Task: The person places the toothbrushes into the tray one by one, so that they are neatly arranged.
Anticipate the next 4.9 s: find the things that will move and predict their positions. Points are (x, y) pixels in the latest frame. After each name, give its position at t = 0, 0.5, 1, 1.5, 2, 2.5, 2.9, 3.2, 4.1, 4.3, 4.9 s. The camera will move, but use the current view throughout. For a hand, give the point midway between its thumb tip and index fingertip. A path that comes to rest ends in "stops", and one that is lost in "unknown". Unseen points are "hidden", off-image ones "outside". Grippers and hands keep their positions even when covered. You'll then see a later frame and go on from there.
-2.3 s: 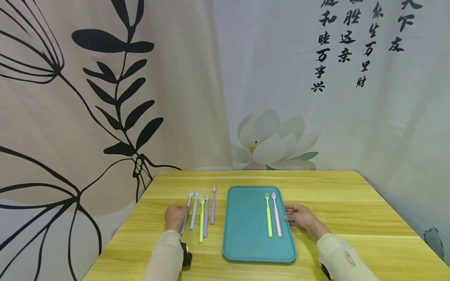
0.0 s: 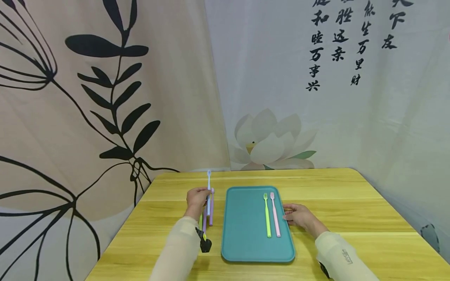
light blue toothbrush: (209, 193) (220, 191) (231, 193) (240, 196) (249, 201) (255, 206) (258, 210) (259, 211) stops
left hand: (206, 190) (217, 189) (228, 190) (236, 194) (245, 199) (251, 203) (254, 207) (255, 208) (256, 213) (256, 213) (253, 204)

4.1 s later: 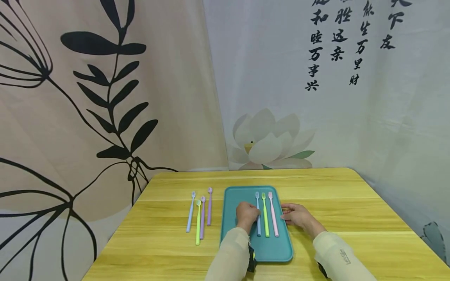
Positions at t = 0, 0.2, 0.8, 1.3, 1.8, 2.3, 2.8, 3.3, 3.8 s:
left hand: (254, 213) (254, 213) (251, 204) (245, 195) (234, 188) (222, 179) (206, 177) (195, 182) (190, 186)

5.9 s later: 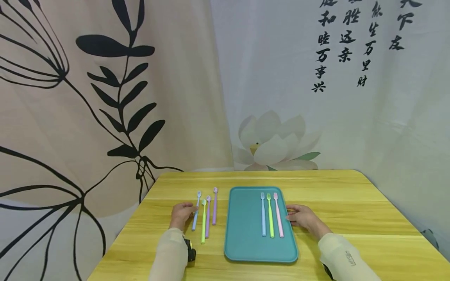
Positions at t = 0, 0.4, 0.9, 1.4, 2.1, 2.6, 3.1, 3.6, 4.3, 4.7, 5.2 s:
light blue toothbrush: (196, 211) (196, 211) (196, 211) (196, 211) (196, 210) (197, 209) (194, 207) (196, 200) (206, 192) (214, 190) (226, 186)
left hand: (191, 206) (193, 207) (193, 207) (193, 207) (193, 209) (192, 210) (190, 207) (191, 199) (202, 189) (209, 187) (222, 184)

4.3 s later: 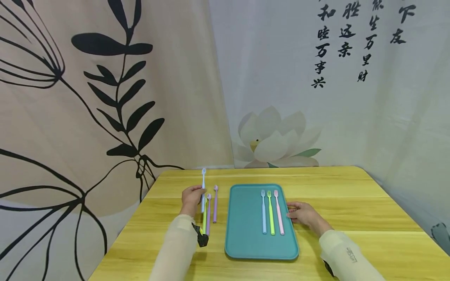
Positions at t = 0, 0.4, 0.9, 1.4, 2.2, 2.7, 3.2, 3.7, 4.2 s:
light blue toothbrush: (203, 191) (211, 188) (224, 184) (238, 187) (250, 196) (253, 203) (256, 207) (258, 209) (258, 211)
left hand: (201, 188) (209, 186) (221, 183) (234, 185) (246, 194) (250, 201) (252, 205) (255, 208) (255, 210)

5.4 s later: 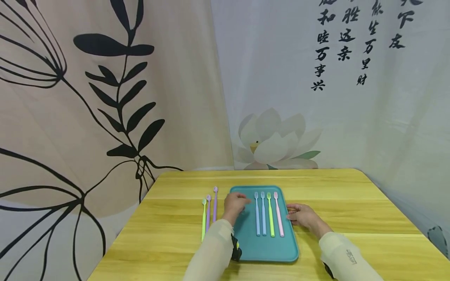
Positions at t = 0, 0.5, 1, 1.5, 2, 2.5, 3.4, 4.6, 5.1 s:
left hand: (244, 199) (233, 194) (220, 190) (206, 191) (196, 200) (195, 207) (198, 214) stops

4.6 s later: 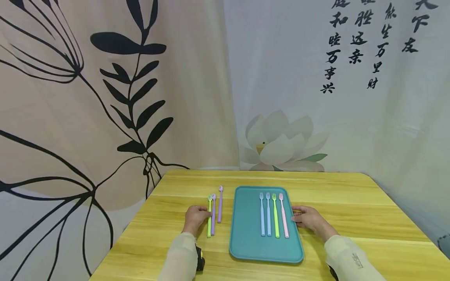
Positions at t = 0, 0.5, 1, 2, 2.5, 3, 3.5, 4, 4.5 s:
lime green toothbrush: (210, 217) (208, 216) (207, 215) (204, 210) (207, 203) (214, 199) (223, 196) (231, 194) (238, 198)
left hand: (206, 212) (205, 212) (205, 213) (202, 207) (204, 199) (211, 194) (220, 190) (228, 190) (235, 192)

